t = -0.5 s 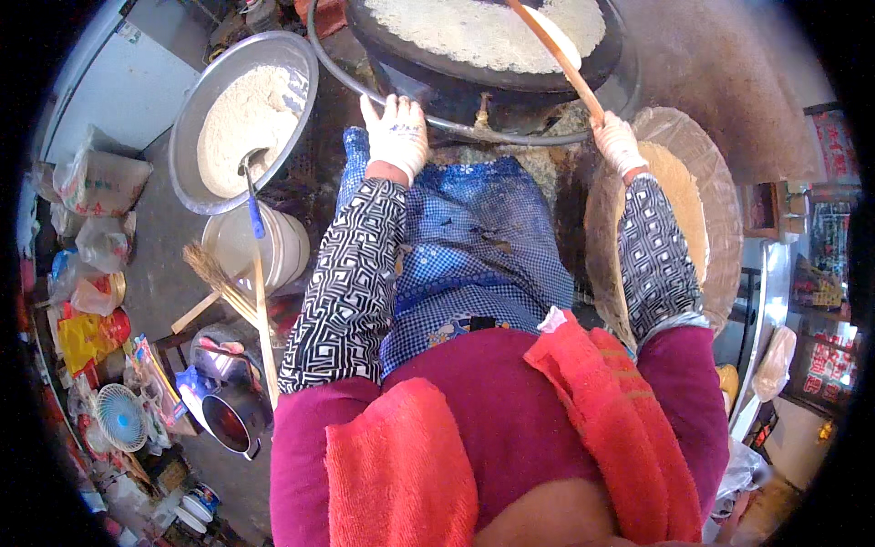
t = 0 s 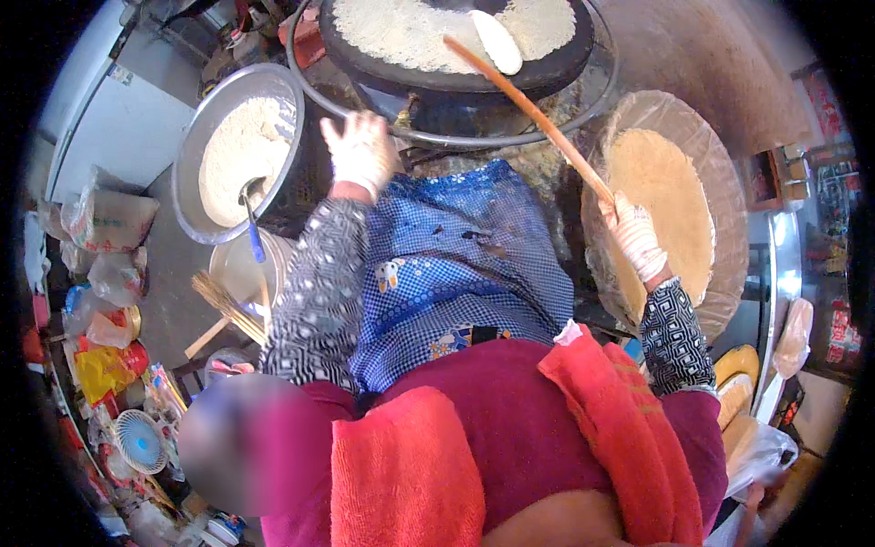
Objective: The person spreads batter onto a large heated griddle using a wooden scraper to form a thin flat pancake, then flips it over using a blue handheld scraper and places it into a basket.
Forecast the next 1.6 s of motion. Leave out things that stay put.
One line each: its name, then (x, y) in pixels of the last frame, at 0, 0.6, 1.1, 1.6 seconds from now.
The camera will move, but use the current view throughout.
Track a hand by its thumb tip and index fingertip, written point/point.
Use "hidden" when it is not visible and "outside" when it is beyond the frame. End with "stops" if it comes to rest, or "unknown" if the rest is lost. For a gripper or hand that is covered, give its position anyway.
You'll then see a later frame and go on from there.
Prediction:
long wooden scraper: (536, 115) (477, 54) (510, 36) (489, 42)
large round rotating griddle with metal ring: (457, 34) (441, 30) (443, 29) (432, 27)
left hand: (383, 142)/(377, 121) (423, 167)/(408, 139) (377, 146)/(361, 124) (388, 141)/(375, 125)
right hand: (598, 204)/(607, 200) (551, 118)/(562, 116) (565, 99)/(577, 101) (564, 102)/(575, 100)

